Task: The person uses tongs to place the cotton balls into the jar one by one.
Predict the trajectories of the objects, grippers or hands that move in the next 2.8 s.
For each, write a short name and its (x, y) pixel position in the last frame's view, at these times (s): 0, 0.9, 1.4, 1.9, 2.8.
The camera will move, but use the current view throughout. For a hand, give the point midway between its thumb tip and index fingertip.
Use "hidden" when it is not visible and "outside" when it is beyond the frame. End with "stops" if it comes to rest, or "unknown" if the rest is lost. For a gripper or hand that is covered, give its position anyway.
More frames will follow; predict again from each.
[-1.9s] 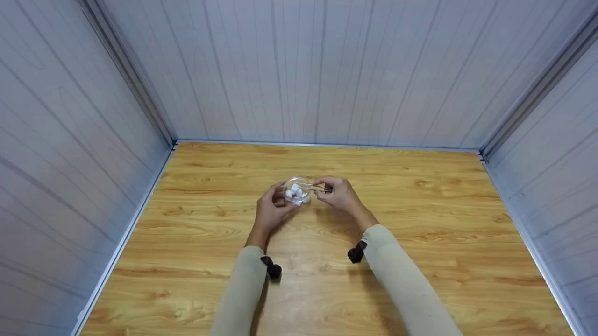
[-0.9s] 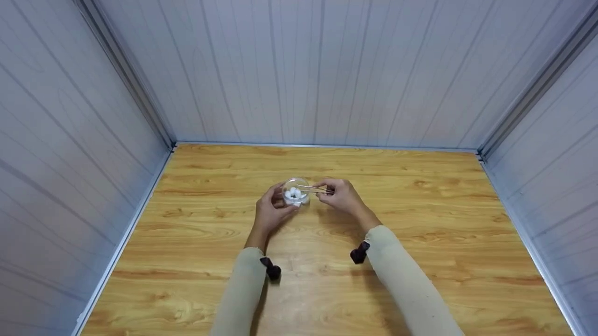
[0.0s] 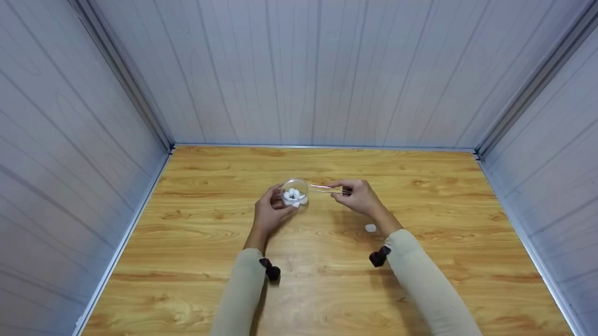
wooden tongs: (330, 189) (356, 193) (369, 197) (381, 208) (389, 225)
right hand: (328, 189) (355, 194) (368, 198) (380, 209) (387, 225)

